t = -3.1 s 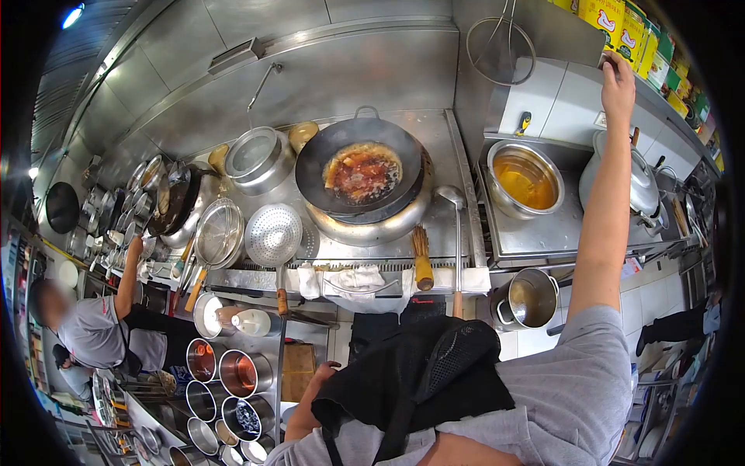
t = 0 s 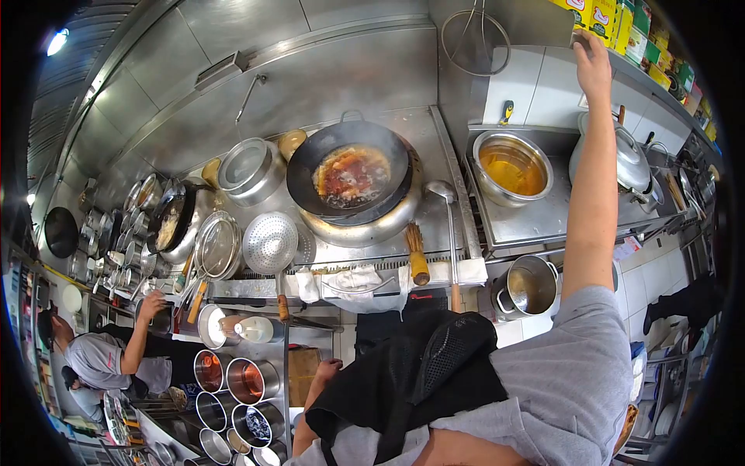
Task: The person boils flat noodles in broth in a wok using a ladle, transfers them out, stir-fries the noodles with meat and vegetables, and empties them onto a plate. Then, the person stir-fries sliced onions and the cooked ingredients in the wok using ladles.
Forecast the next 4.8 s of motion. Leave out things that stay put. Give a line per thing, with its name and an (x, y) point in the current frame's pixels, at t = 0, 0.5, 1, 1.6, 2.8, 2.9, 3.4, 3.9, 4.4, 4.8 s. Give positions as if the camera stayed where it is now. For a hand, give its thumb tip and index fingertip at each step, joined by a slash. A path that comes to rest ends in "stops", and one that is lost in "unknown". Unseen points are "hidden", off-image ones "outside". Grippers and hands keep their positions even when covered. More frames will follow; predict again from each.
long steel ladle with wooden handle: (451, 238) (451, 238) (451, 238) (451, 238) (459, 216) (450, 200) (376, 180) (379, 187) (394, 157) (383, 188)
right hand: (577, 41)/(580, 31) (578, 42)/(579, 31) (579, 42)/(581, 31) (577, 42)/(578, 31) (461, 286)/(465, 279) (455, 279)/(456, 271) (385, 221)/(390, 193) (390, 230)/(397, 204) (416, 202)/(412, 172) (411, 199)/(400, 191)

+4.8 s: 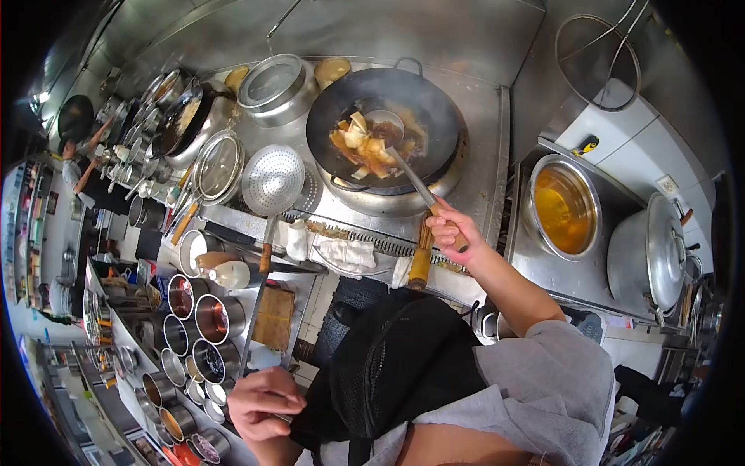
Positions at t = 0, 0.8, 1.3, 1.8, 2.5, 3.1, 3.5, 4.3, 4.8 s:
long steel ladle with wooden handle: (413, 178) (441, 185) (423, 173) (417, 167) (389, 225) (372, 237) (397, 185) (362, 183) (275, 276)
small steel ingredient bowl: hidden hidden hidden outside outside outside outside outside (241, 465)
left hand: (290, 437)/(297, 408) (344, 317)/(348, 304) (337, 339)/(343, 328) (312, 376)/(313, 365) outside outside outside outside (198, 446)/(199, 449)
right hand: (441, 212)/(432, 193) (485, 263)/(480, 218) (473, 245)/(454, 210) (444, 226)/(439, 194) (365, 222)/(367, 229) (369, 244)/(372, 245) (400, 217)/(408, 197) (379, 214)/(384, 190) (297, 286)/(278, 264)

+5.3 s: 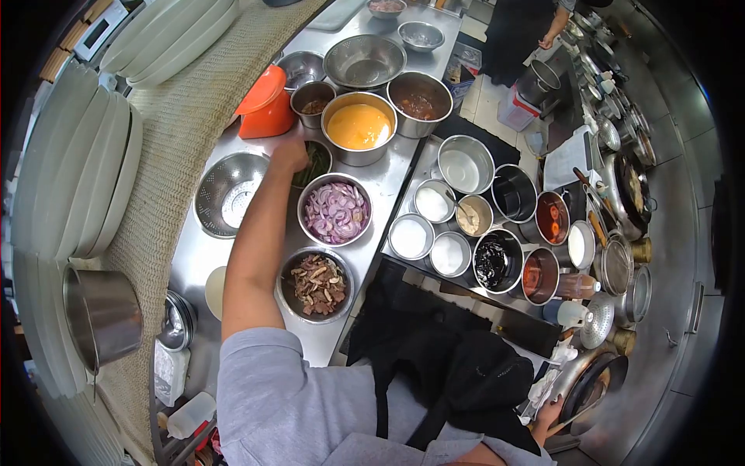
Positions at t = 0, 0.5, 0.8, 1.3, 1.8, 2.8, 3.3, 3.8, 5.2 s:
long steel ladle with wooden handle: (576, 415) (576, 415) (576, 415) (576, 415) (576, 415) (585, 450) (603, 431) (612, 432) (648, 363)
small steel ingredient bowl: (315, 284) (315, 284) (315, 284) (315, 284) (322, 288) (538, 391) (579, 375) (596, 362) (624, 351)
handful of green vegetable strips: (306, 161) (289, 151) (275, 205) (309, 287) (312, 285) (531, 388) (575, 368) (592, 355) hidden
left hand: (306, 165)/(299, 154) (291, 160)/(284, 155) (280, 209)/(273, 210) (265, 284)/(259, 279) (297, 264)/(297, 256) (533, 376)/(537, 373) (586, 354)/(583, 354) (601, 346)/(600, 347) (620, 345)/(632, 332)
right hand: (547, 402)/(560, 394) (554, 378)/(560, 368) (556, 362)/(560, 353) (555, 343)/(555, 332) (534, 414)/(538, 407) (562, 445)/(571, 447) (591, 431)/(589, 429) (589, 442)/(592, 434) (624, 372)/(631, 369)

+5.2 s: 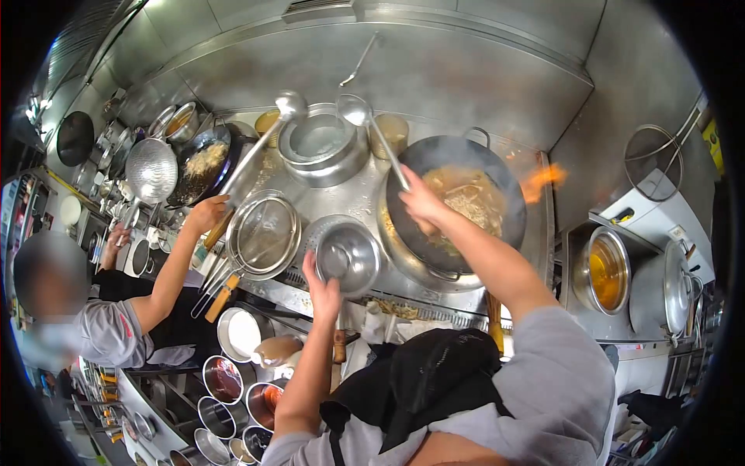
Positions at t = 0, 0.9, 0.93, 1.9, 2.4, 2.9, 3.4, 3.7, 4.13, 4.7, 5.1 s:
long steel ladle with wooden handle: (384, 144) (399, 156) (413, 162) (522, 174) (328, 148) (421, 154) (569, 249) (556, 257) (536, 316) (513, 288) (534, 240)
small steel ingredient bowl: (347, 259) (375, 204) (378, 198) (382, 213) (366, 302) (294, 394) hidden hidden hidden hidden hidden
small folded white cloth: (375, 326) (375, 326) (375, 326) (375, 326) (375, 326) (375, 326) (375, 326) (375, 326) (375, 326) (372, 314) (432, 271)
left hand: (333, 280)/(311, 251) (353, 211)/(352, 211) (357, 205)/(357, 204) (360, 227)/(357, 228) (338, 319)/(342, 318) (268, 404)/(270, 395) outside outside (369, 409)/(368, 401) (380, 324)/(368, 305) (432, 260)/(433, 264)
right hand: (405, 199)/(403, 171) (415, 165)/(414, 170) (430, 172)/(426, 175) (512, 252)/(519, 213) (323, 169)/(323, 163) (441, 161)/(438, 167) (571, 277)/(565, 242) (539, 297)/(546, 262) (542, 311)/(533, 291) (495, 343)/(513, 314) (524, 287)/(534, 254)

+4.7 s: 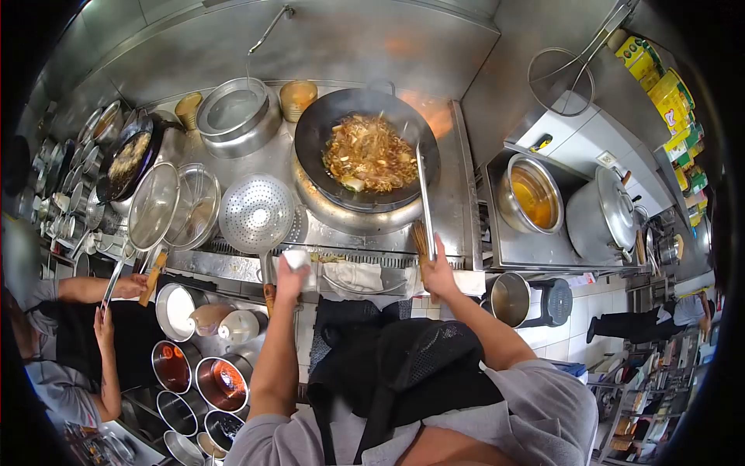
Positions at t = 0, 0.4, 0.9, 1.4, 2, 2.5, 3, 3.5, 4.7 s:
long steel ladle with wooden handle: (423, 192) (432, 150) (420, 175) (423, 183) (460, 185) (450, 209) (443, 206) (424, 196) (368, 124)
large black wok: (367, 149) (367, 149) (367, 152) (369, 152) (373, 181) (362, 219) (357, 226) (348, 228) (316, 187)
small folded white cloth: (296, 260) (345, 203) (359, 209) (361, 210) (347, 255) (325, 300) (321, 313) (315, 314) (295, 292)
left hand: (305, 268)/(291, 252) (343, 191)/(346, 197) (365, 201)/(365, 202) (367, 197)/(367, 200) (354, 246)/(355, 250) (333, 295)/(335, 295) (329, 307)/(332, 311) (320, 306)/(328, 312) (295, 276)/(306, 286)
right hand: (426, 267)/(438, 236) (443, 207)/(447, 173) (453, 202)/(438, 187) (439, 255)/(447, 220) (485, 264)/(487, 228) (500, 280)/(492, 245) (506, 267)/(488, 230) (500, 254)/(473, 216) (498, 137)/(426, 118)

